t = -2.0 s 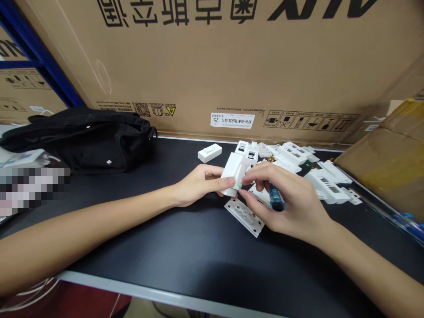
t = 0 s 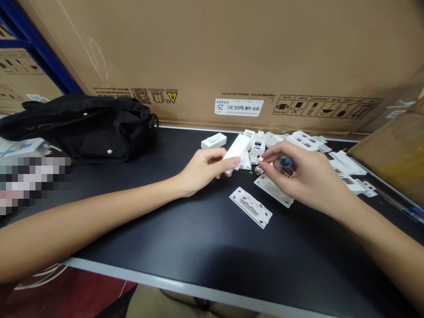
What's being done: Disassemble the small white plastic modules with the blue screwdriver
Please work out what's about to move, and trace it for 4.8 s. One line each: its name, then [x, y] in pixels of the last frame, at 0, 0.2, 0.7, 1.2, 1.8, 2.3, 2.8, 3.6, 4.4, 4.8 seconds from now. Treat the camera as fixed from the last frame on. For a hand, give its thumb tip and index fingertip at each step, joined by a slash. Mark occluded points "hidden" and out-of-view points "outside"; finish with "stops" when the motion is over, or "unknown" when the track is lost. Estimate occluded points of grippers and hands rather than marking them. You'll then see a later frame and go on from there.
blue screwdriver: [285, 163] [298, 155] [285, 177] [272, 179] [252, 172] [239, 160] [250, 165] [309, 128] [276, 151] [282, 157]
white housing with two windows: [237, 153] [239, 161] [251, 182] [244, 175] [230, 170] [226, 161] [230, 165] [228, 147] [235, 155] [234, 159]
left hand: [242, 160]/[231, 172] [245, 178]/[232, 174] [248, 200]/[246, 182] [235, 180]/[244, 172] [228, 171]/[234, 169] [222, 165]/[226, 161] [231, 151]/[230, 156] [231, 130]/[234, 140] [233, 135]/[250, 152] [234, 137]/[249, 158]
right hand: [265, 167]/[264, 162] [271, 156]/[264, 149] [264, 181]/[257, 178] [259, 178]/[254, 174] [246, 175]/[244, 174] [244, 165]/[235, 159] [253, 163]/[241, 149] [291, 121]/[279, 133] [262, 156]/[256, 144] [263, 159]/[255, 147]

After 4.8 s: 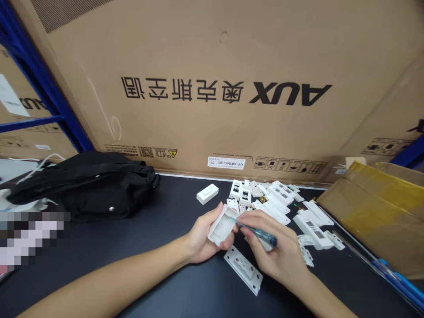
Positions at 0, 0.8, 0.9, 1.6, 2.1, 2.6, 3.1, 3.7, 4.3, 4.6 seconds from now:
blue screwdriver: [257, 232] [247, 230] [246, 229] hidden hidden [248, 226] [257, 221] [265, 211] [264, 211] [260, 205]
white housing with two windows: [223, 224] [225, 232] [224, 231] [226, 230] [224, 224] [225, 219] [226, 220] [213, 227] [209, 242] [212, 244]
left hand: [222, 203]/[235, 223] [229, 215]/[235, 225] [229, 215]/[237, 223] [234, 216]/[232, 221] [222, 199]/[227, 212] [227, 203]/[224, 213] [227, 214]/[223, 211] [212, 221]/[211, 216] [211, 214]/[207, 207] [217, 222]/[213, 215]
right hand: [245, 230]/[238, 225] [240, 231]/[247, 244] [239, 230]/[246, 244] [235, 229]/[239, 245] [235, 227]/[234, 241] [241, 224]/[248, 233] [249, 219]/[256, 227] [256, 208]/[261, 215] [255, 208]/[260, 214] [252, 203]/[259, 209]

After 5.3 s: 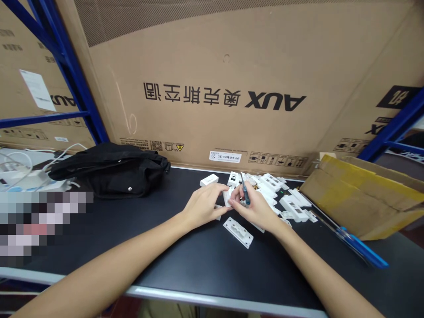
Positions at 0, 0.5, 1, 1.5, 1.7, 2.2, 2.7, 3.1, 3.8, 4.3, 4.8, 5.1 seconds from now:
blue screwdriver: [245, 191] [259, 187] [259, 186] [253, 193] [252, 193] [261, 188] [260, 191] [257, 211] [248, 256] [259, 249] [249, 257] [249, 258]
white housing with two windows: [227, 199] [217, 208] [208, 209] stops
flat white base plate: [238, 232] [238, 232] [238, 232] [238, 232] [238, 232] [238, 232] [238, 232] [239, 235] [234, 254] [229, 238] [218, 231] [218, 231]
small white rectangular box: [209, 180] [209, 180] [209, 180] [209, 180] [209, 180] [211, 178] [210, 186] [204, 189] stops
left hand: [231, 207]/[228, 190] [223, 200]/[219, 200] [223, 204]/[222, 199] [224, 204]/[221, 199] [221, 194]/[222, 193] [215, 183]/[218, 177] [216, 189]/[217, 178] [237, 242]/[237, 230] [234, 262]/[228, 255] [224, 249]/[223, 239] [228, 233]/[246, 243] [230, 239]/[234, 257]
right hand: [231, 201]/[243, 199] [248, 189]/[258, 193] [252, 188]/[260, 193] [246, 194]/[254, 200] [247, 193]/[257, 200] [255, 188]/[265, 196] [254, 190]/[264, 197] [259, 201]/[265, 215] [242, 265]/[250, 270] [247, 254]/[246, 254] [240, 258]/[234, 258] [242, 266]/[245, 270]

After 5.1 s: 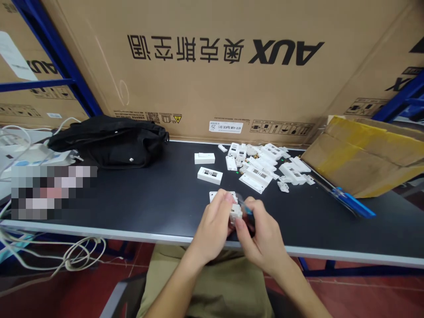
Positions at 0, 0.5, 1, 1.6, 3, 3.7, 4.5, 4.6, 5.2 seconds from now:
blue screwdriver: [246, 208] [262, 211] [264, 218] [257, 211] [257, 197] [247, 174] [253, 175] [255, 175] [292, 187]
small white module with brass contacts: [236, 211] [234, 205] [232, 205] hidden [231, 206] [227, 204] [230, 209] [231, 208] [232, 198]
small white module cover: hidden hidden hidden hidden hidden [230, 201] [235, 197] [236, 196] [270, 202]
left hand: [229, 194]/[233, 210] [227, 191]/[227, 208] [229, 192]/[237, 204] [231, 196]/[240, 204] [233, 201]/[230, 208] [227, 195]/[224, 200] [226, 197]/[229, 204] [227, 196]/[230, 204] [231, 189]/[235, 196]
right hand: [240, 215]/[242, 218] [235, 213]/[252, 217] [236, 212]/[254, 223] [240, 212]/[245, 217] [242, 217]/[260, 219] [232, 215]/[250, 192] [239, 213]/[252, 184] [240, 211]/[253, 183] [270, 205]/[287, 192]

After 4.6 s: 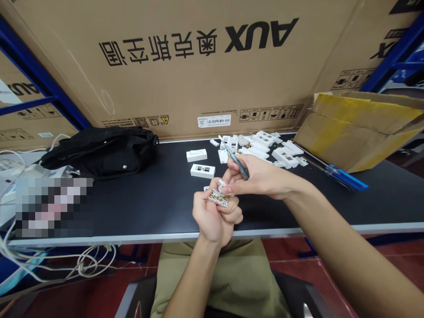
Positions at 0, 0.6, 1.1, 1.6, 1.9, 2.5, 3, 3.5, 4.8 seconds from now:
blue screwdriver: [237, 163] [278, 170] [284, 175] [285, 175] [285, 176] [286, 175] [279, 195] [271, 207] [269, 209]
small white module with brass contacts: [219, 199] [222, 190] [218, 189] [216, 183] [224, 159] [219, 172] [224, 192] [227, 198] [225, 201]
small white module cover: [222, 186] [259, 187] stops
left hand: [214, 188]/[219, 195] [220, 181]/[225, 187] [217, 182]/[221, 186] [213, 175]/[216, 183] [229, 150]/[222, 158] [240, 174]/[231, 165] [230, 202]/[226, 188] [240, 209]/[218, 202] [230, 199]/[228, 204]
right hand: [225, 200]/[238, 171] [258, 190]/[275, 176] [261, 191]/[281, 186] [265, 190]/[284, 187] [266, 190]/[286, 188] [267, 184]/[281, 186] [268, 191]/[264, 191] [262, 207]/[256, 205] [262, 209]/[255, 209]

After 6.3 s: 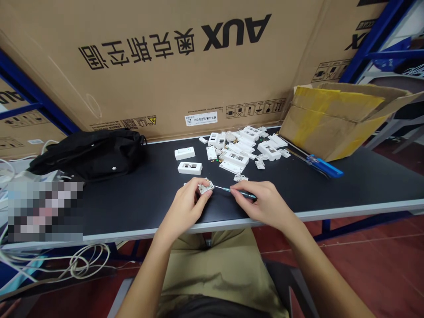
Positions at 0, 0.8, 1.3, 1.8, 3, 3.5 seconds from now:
blue screwdriver: [238, 193] [235, 195] [233, 195] [230, 188] hidden [248, 162]
white housing with two windows: [190, 168] [190, 168] [190, 168] [190, 168] [193, 179] [197, 173]
flat white base plate: [197, 185] [197, 185] [197, 185] [198, 184] [208, 181] [207, 171]
small white module with brass contacts: [206, 186] [214, 183] [217, 183] [218, 183] [226, 172] [226, 172]
left hand: [210, 192]/[209, 187] [205, 194]/[214, 178] [201, 164]/[208, 155] [197, 189]/[200, 186] [196, 186]/[189, 187] [205, 178]/[198, 170]
right hand: [234, 193]/[231, 194] [232, 194]/[230, 197] [232, 194]/[231, 197] [227, 190]/[220, 181] [249, 165]/[247, 175] [242, 174]/[249, 171]

